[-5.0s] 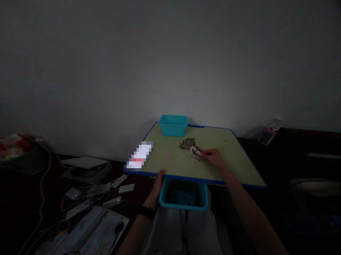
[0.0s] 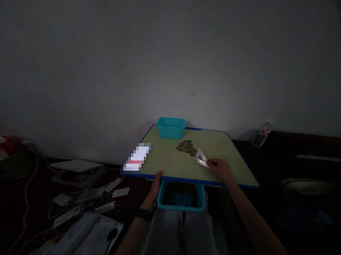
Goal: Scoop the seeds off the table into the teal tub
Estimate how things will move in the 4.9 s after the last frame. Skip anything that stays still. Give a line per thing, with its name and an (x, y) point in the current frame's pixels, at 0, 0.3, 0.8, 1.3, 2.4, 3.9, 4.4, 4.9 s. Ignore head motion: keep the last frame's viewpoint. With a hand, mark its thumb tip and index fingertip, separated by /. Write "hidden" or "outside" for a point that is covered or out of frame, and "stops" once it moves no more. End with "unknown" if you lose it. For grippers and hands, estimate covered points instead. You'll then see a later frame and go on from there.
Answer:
small clear plastic scraper: (202, 159) (202, 160) (201, 159) (200, 160) (200, 159) (187, 166) (187, 170) (188, 169)
right hand: (207, 162)/(206, 162) (208, 163)/(206, 162) (207, 164)/(206, 163) (207, 164)/(205, 163) (206, 163)/(204, 162) (194, 168)/(192, 168) (193, 173)/(193, 174) (194, 172)/(194, 174)

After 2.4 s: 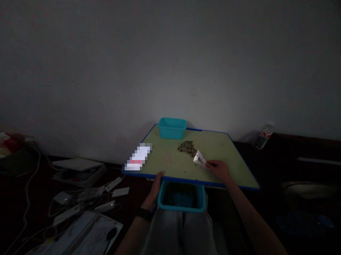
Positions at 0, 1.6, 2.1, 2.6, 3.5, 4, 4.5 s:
small clear plastic scraper: (201, 159) (188, 167) (188, 171) (189, 169) (211, 160) (210, 160) (199, 159)
right hand: (207, 164)/(205, 163) (194, 168)/(192, 169) (194, 173)/(193, 174) (195, 173)/(194, 175) (218, 166)/(217, 166) (215, 165)/(214, 165) (205, 164)/(203, 164)

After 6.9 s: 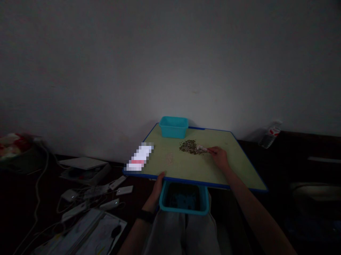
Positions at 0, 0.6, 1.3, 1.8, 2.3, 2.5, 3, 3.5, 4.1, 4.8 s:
right hand: (209, 150)/(206, 150) (207, 151)/(205, 151) (206, 153)/(203, 152) (206, 153)/(203, 152) (206, 153)/(203, 152) (206, 153)/(204, 152) (206, 154)/(203, 154) (211, 159)/(209, 159) (210, 159)/(208, 159) (212, 158)/(210, 159)

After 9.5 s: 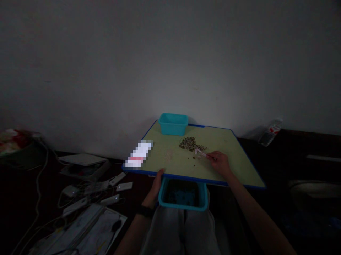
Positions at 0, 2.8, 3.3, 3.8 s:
small clear plastic scraper: (201, 153) (197, 169) (203, 158) (194, 155)
right hand: (208, 156)/(205, 156) (204, 173)/(202, 174) (209, 163)/(208, 163) (200, 158)/(198, 158)

